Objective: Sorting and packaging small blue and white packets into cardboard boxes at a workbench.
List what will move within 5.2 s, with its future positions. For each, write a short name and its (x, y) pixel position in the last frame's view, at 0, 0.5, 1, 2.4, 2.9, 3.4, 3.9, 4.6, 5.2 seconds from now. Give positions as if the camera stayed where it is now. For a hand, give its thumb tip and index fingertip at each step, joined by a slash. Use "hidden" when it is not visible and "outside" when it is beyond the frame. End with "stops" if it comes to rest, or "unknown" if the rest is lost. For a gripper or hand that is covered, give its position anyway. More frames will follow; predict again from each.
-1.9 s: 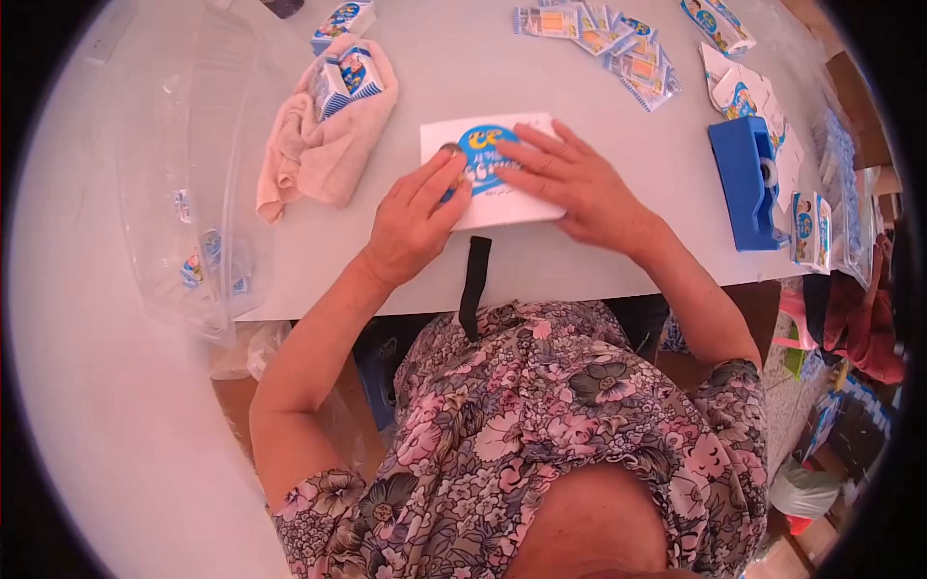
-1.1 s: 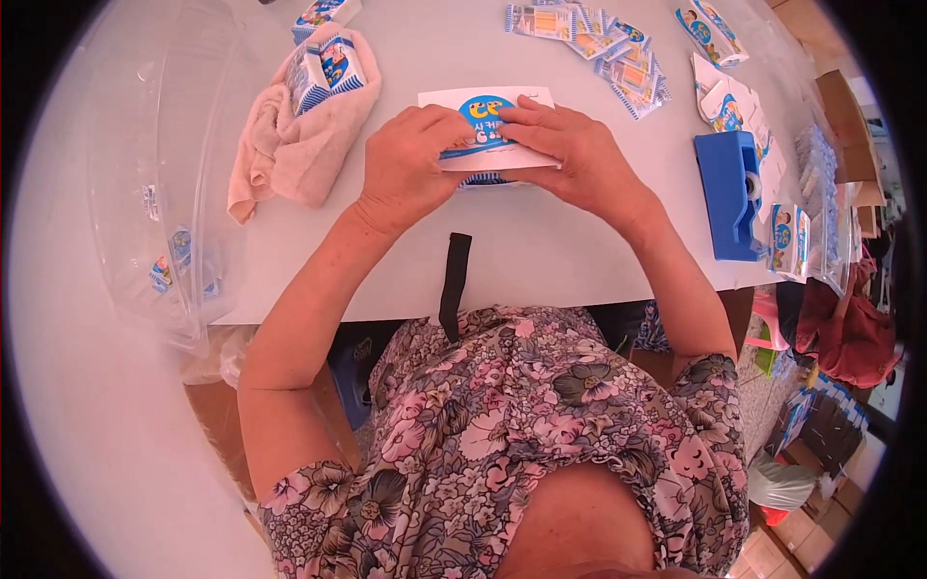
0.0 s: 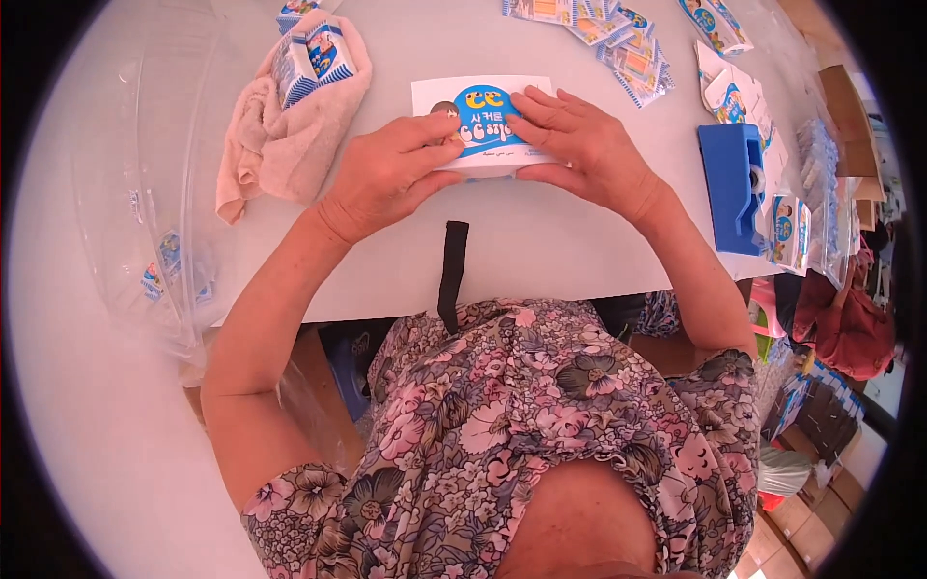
closed blue and white candy box: (482, 126) (481, 132) (479, 101) (697, 171) (697, 179) (690, 191) (632, 237) (658, 330) (732, 156)
left hand: (447, 179)/(455, 148) (444, 187)/(447, 168) (461, 153)/(441, 116) (669, 201)/(679, 164) (667, 205)/(680, 174) (650, 212)/(671, 178) (587, 223)/(609, 156) (519, 136)/(529, 93) (520, 164)/(520, 109)
right hand: (532, 173)/(505, 114) (532, 179)/(520, 135) (523, 156)/(509, 128) (712, 240)/(700, 247) (693, 200)/(679, 230) (688, 209)/(720, 192) (633, 290)/(659, 218) (632, 375)/(694, 327) (712, 217)/(774, 143)

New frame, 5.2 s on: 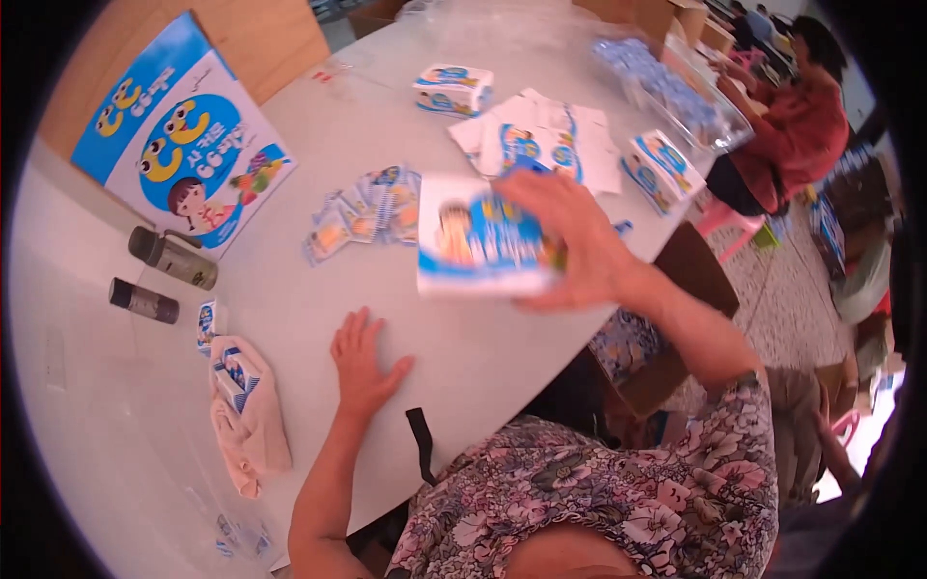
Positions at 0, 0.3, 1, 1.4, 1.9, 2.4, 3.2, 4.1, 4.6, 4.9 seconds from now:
closed blue and white candy box: (490, 236) (409, 106) (412, 113) stops
left hand: (405, 357)/(375, 321) (421, 362)/(389, 325) (408, 357)/(380, 321) (384, 348)/(371, 312) (367, 338)/(356, 304) (597, 365)/(618, 344) (586, 386)/(589, 363) (589, 371)/(587, 369) stops
right hand: (527, 292)/(505, 182) (416, 126)/(424, 76) (352, 246)/(355, 205) (600, 393)/(610, 369) (673, 435)/(681, 441) (600, 347)/(605, 350) (600, 360)/(619, 341) (549, 365)/(564, 349) (548, 364)/(562, 349) (546, 363)/(557, 354)

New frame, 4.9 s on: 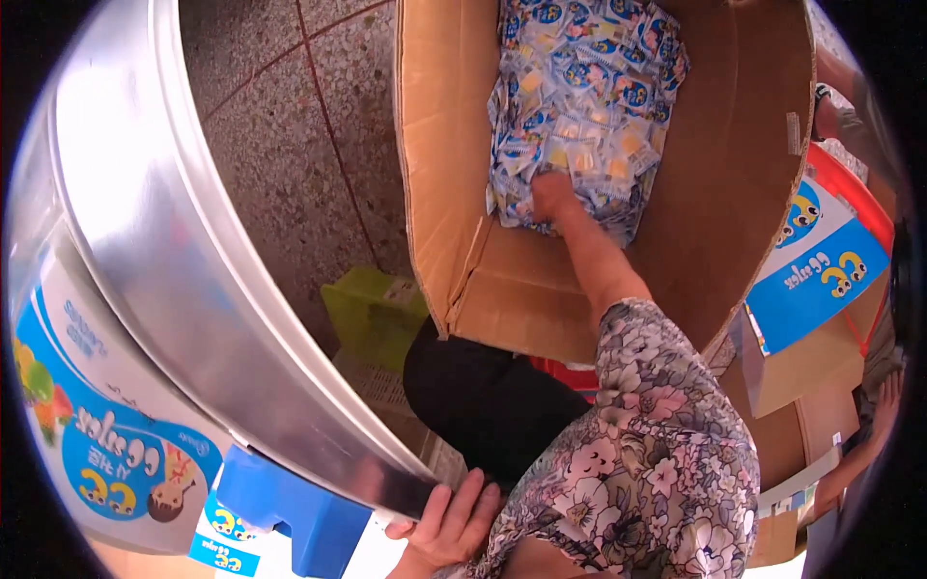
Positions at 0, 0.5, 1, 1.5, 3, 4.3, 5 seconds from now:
foldable blue and white carton with open lid: hidden hidden hidden hidden (176, 331) (315, 564) outside
loose bunch of blue and white packets: (572, 166) (588, 208) (770, 510) (272, 517) (285, 471) (298, 475) (298, 475)
left hand: (488, 505)/(486, 489) (519, 497)/(504, 475) (497, 507)/(478, 517) (353, 493)/(328, 503) (336, 468)/(303, 476) (386, 561)/(374, 563) outside
right hand: (536, 216)/(540, 184) (578, 214)/(563, 155) outside/(803, 423) (277, 538)/(249, 507) (171, 330)/(139, 315) outside outside

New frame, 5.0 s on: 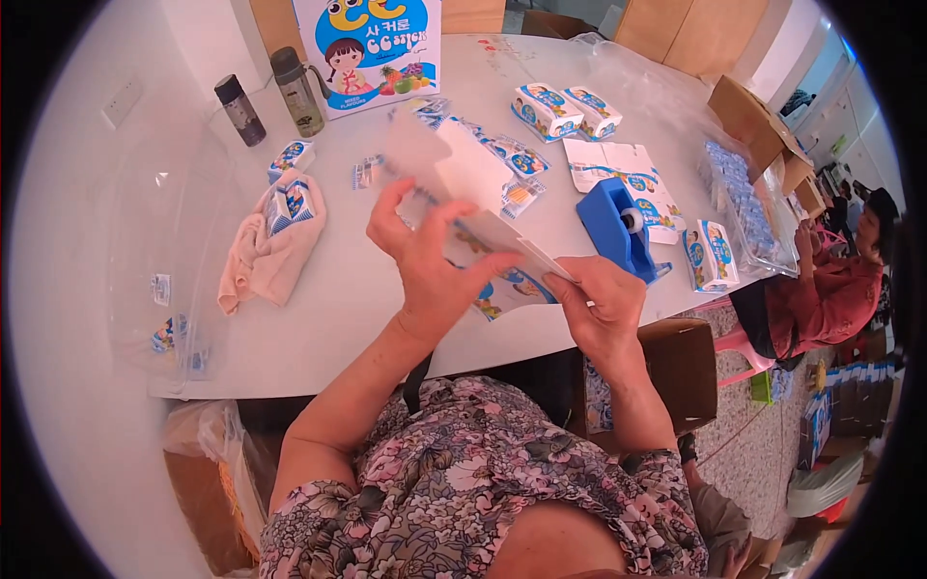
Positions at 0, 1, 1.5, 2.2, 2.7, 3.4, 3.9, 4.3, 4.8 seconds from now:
foldable blue and white carton with open lid: (471, 217) (480, 269) (317, 234) (424, 259) (405, 281) (430, 275) (435, 281) (437, 276) (444, 293)
left hand: (516, 262)/(472, 211) (452, 300)/(455, 226) (282, 280)/(253, 281) (397, 316)/(372, 314) (400, 318)/(362, 297) (410, 318)/(388, 269) (415, 329)/(409, 280) (403, 271)/(389, 236) (425, 278)/(417, 240)
right hand: (553, 277)/(552, 264) (521, 291)/(518, 238) (425, 155)/(405, 118) (478, 264)/(488, 198) (416, 323)/(397, 272) (436, 323)/(431, 295) (480, 296)/(479, 266) (473, 258)/(467, 227) (459, 268)/(449, 240)

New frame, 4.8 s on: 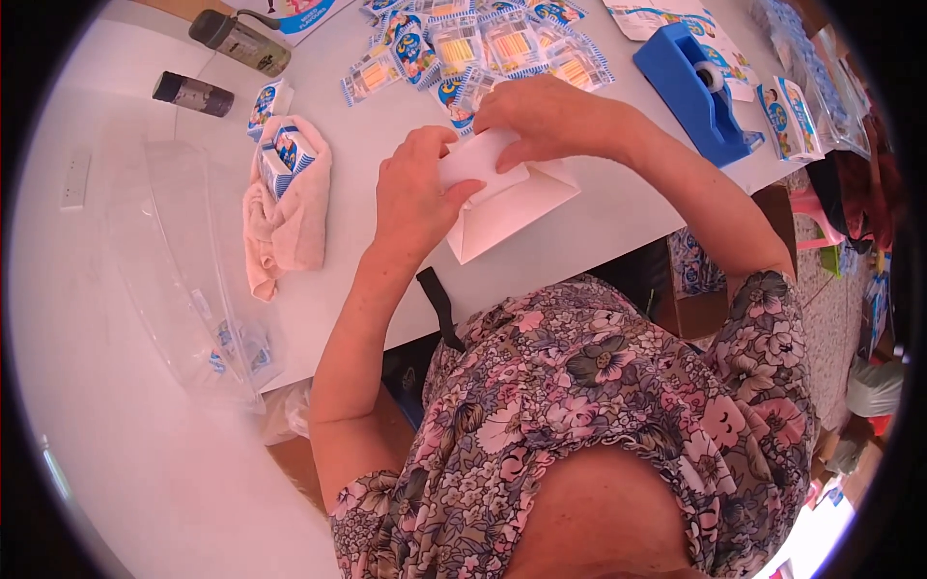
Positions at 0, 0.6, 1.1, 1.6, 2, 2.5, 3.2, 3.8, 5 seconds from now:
foldable blue and white carton with open lid: (500, 195) (395, 196) (378, 179) (358, 175) stops
neat stack of blue and white packets: hidden hidden hidden (544, 189) (551, 200) (546, 208) (501, 210) (515, 205) (555, 177)
left hand: (472, 186)/(448, 144) (463, 265)/(435, 244) (419, 236)/(377, 192) (520, 199)/(522, 183) (527, 207)/(526, 195) (520, 214)/(530, 203) (478, 219)/(481, 205) (484, 210)/(496, 189) (535, 194)/(536, 163)
right hand: (511, 164)/(488, 132) (486, 218)/(433, 154) (481, 137)/(475, 106) (543, 74)/(557, 71) (535, 85)/(543, 70) (604, 108)/(589, 94) (497, 157)/(499, 140) (516, 161)/(511, 157) (517, 70)/(542, 63)

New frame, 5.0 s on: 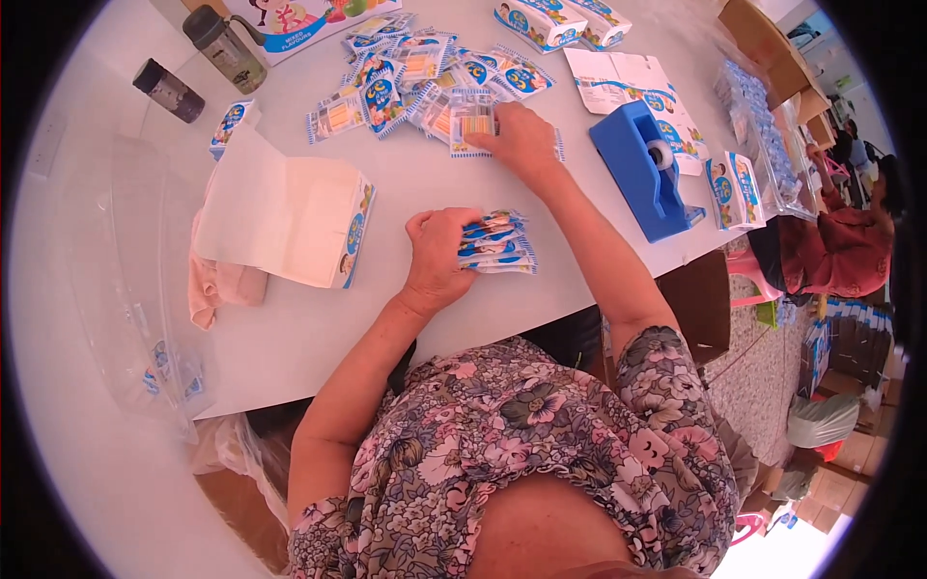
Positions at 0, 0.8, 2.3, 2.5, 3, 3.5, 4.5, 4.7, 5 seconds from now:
neat stack of blue and white packets: (495, 242) (465, 261) (491, 268) stops
small blue and white packet: hidden hidden hidden hidden hidden hidden (485, 121) (485, 123) (499, 161)
left hand: (475, 256)/(480, 227) (459, 261)/(458, 205) (475, 286)/(477, 246) (477, 288)/(487, 248) (479, 283)/(485, 247) (482, 285)/(488, 243) (484, 285)/(487, 238) stops
right hand: (476, 131)/(501, 126) (466, 231)/(465, 219) (469, 198)/(472, 192) (431, 120)/(436, 97) (524, 191)/(507, 179) (465, 171)/(472, 161) (491, 136)/(479, 120) (499, 149)/(487, 126) (513, 173)/(514, 158)

